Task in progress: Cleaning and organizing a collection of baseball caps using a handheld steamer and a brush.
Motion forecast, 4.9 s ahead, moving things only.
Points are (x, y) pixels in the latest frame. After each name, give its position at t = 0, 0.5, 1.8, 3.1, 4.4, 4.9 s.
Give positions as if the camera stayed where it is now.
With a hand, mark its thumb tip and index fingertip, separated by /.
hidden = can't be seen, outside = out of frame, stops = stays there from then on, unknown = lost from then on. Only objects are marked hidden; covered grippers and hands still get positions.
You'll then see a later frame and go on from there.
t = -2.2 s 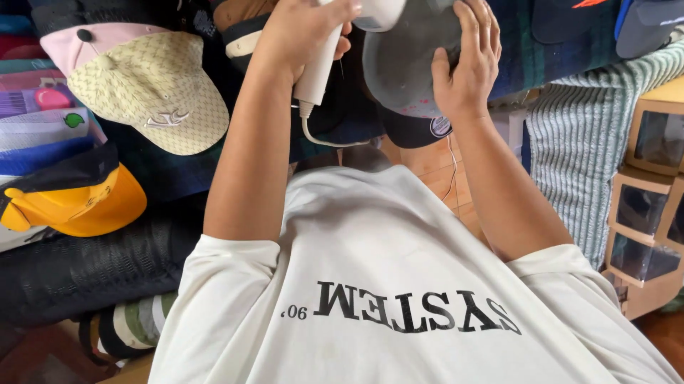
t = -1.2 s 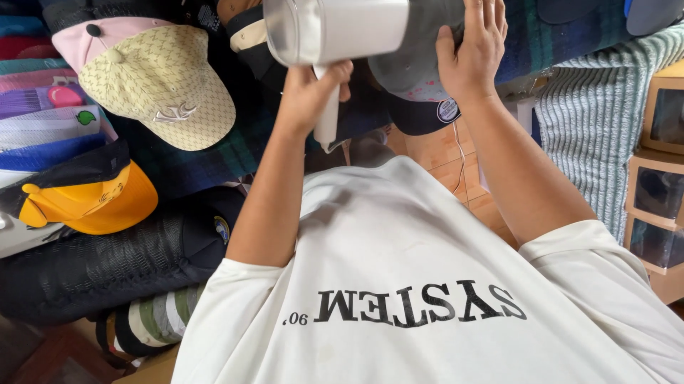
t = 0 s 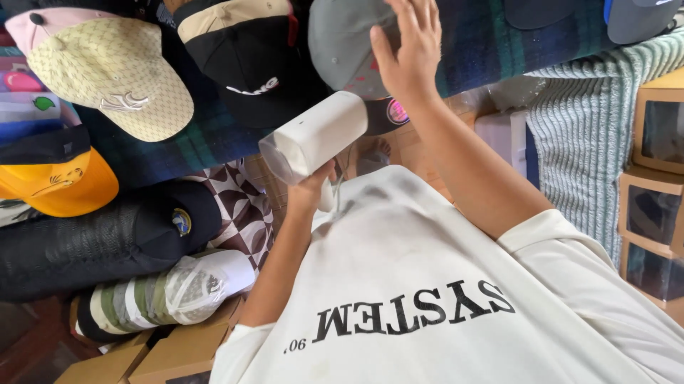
white handheld steamer: (315, 139) (429, 136) (465, 24) hidden (456, 10) (456, 10)
gray cap with red splatter and black brim: (351, 51) (385, 54) (362, 58) (361, 61) (361, 66) (358, 53)
wooden brush: hidden (429, 59) (429, 59) (312, 31) hidden (422, 89)
left hand: (334, 165)/(328, 182) (437, 173)/(403, 131) (350, 117)/(346, 118) (350, 123)/(355, 121) (342, 122)/(344, 122) (342, 117)/(340, 126)
right hand: (376, 32)/(385, 1) (439, 181)/(432, 144) (445, 67)/(453, 49) (316, 22)/(327, 17) (464, 17)/(454, 17) (432, 122)/(425, 99)

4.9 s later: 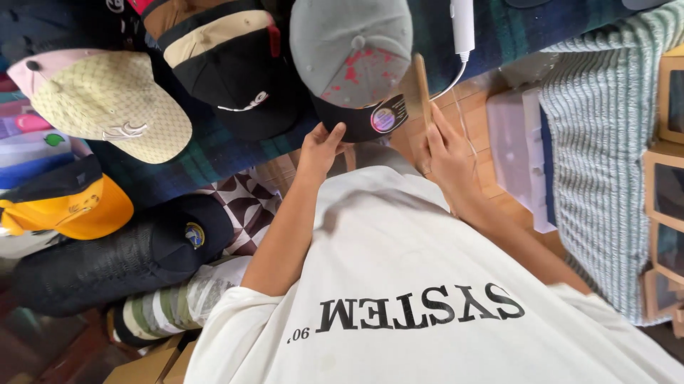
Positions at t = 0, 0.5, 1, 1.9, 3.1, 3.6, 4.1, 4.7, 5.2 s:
gray cap with red splatter and black brim: (353, 59) (333, 57) (335, 55) (349, 51) (341, 49) (350, 47) (350, 54) (351, 58) (358, 52)
wooden brush: (421, 91) (411, 22) (420, 32) stops
left hand: (342, 124)/(341, 133) (325, 127)/(312, 120) (324, 124)/(310, 116) (305, 96)/(332, 103) (278, 75)/(268, 49) (297, 16)/outside (309, 101)/(319, 98) (308, 87)/(326, 97) (308, 87)/(322, 88)
right hand: (432, 126)/(425, 101) (426, 52)/(429, 26) (442, 70)/(447, 43) (406, 62)/(389, 82) (442, 36)/(439, 26) outside (405, 36)/(392, 49) (403, 61)/(391, 67) (419, 62)/(403, 64)

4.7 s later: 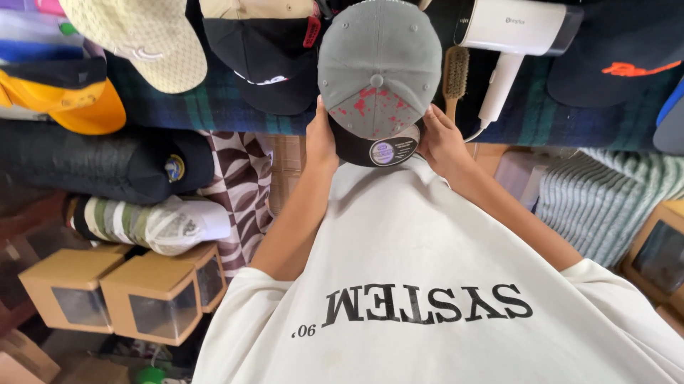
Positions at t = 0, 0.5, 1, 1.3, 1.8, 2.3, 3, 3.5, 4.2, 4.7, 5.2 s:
gray cap with red splatter and black brim: (378, 80) (379, 86) (368, 93) (356, 110) (357, 119) (340, 218) (439, 216) (563, 104) (610, 72) (605, 63) (640, 62)
left hand: (322, 95)/(339, 106) (318, 99)/(336, 101) (288, 97)/(325, 100) (277, 114)/(312, 118) (281, 154)/(291, 141) (318, 185)/(320, 183) (399, 166)/(408, 170) (498, 114)/(495, 115) (568, 83)/(549, 71) (568, 82)/(539, 53) (644, 47)/(571, 28)
right hand: (426, 103)/(413, 103) (430, 121)/(417, 115) (429, 139)/(406, 130) (411, 166)/(386, 154) (495, 213)/(474, 184) (330, 230)/(340, 195) (608, 309)/(563, 228) (577, 153)/(609, 131) (633, 96)/(648, 78) (622, 94)/(651, 68) outside

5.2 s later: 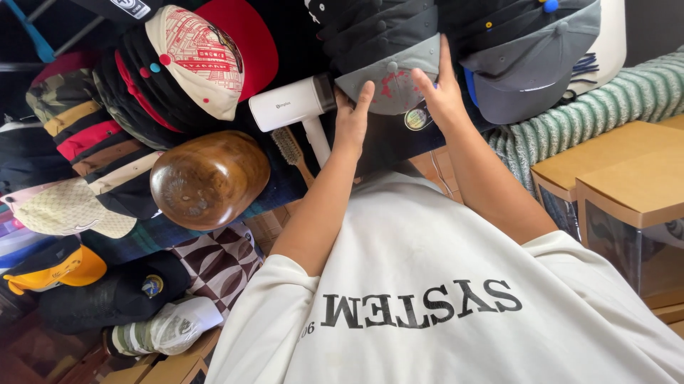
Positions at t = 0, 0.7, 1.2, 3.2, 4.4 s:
left hand: (368, 84)/(342, 78) (356, 46)/(322, 52) outside/(308, 14) outside (339, 8)/(336, 1)
right hand: (414, 69)/(443, 34) (422, 18)/outside outside outside outside

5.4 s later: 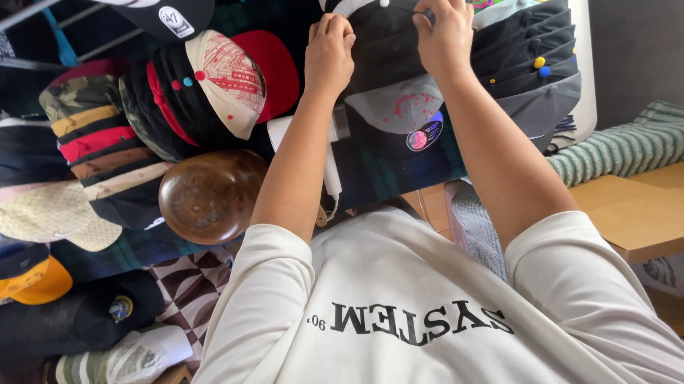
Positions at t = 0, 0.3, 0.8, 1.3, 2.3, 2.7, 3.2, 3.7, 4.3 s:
cream cap with red brim: (239, 80) (239, 80) (247, 77) (309, 126) (216, 209) (179, 229) (179, 229) (225, 199) (233, 192)
left hand: (349, 36)/(346, 38) (303, 66)/(293, 53) (241, 112)/(219, 102) (260, 198)/(292, 169) (166, 176)/(174, 168) (104, 206)/(132, 183) (113, 226)/(115, 203) (153, 222)/(169, 194) (200, 225)/(216, 224)
right hand: (420, 17)/(420, 12) (346, 65)/(338, 53) (293, 65)/(306, 54) (325, 109)/(337, 90) (284, 224)/(297, 213) (256, 264)/(260, 264) (201, 200)/(210, 179) (249, 170)/(262, 151) (266, 208)/(271, 208)

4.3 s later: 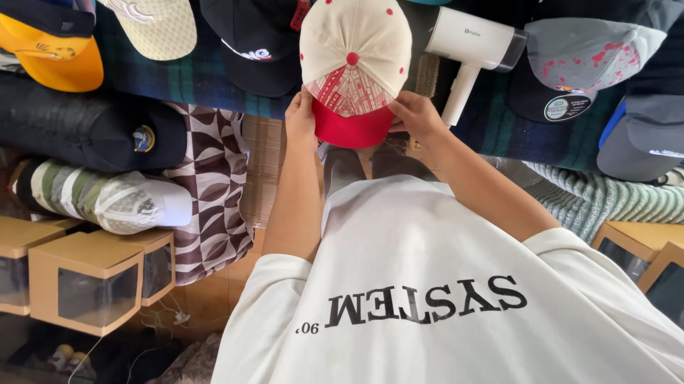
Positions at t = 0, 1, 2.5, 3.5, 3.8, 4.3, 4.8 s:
wooden brush: (426, 79) (423, 82) (437, 42) (414, 34) (408, 121) outside (423, 105)
cream cap with red brim: (355, 66) (359, 65) (348, 67) (369, 75) (371, 66) (375, 68) (378, 58)
left hand: (307, 81)/(319, 91) (365, 45)/(362, 3) (341, 84)/(311, 6) outside (371, 12)/outside outside outside
right hand: (388, 99)/(387, 103) (406, 121)/(412, 92) (451, 45)/(469, 56) (426, 51)/(424, 54) (407, 154)/(417, 133) outside (433, 133)/(428, 113)

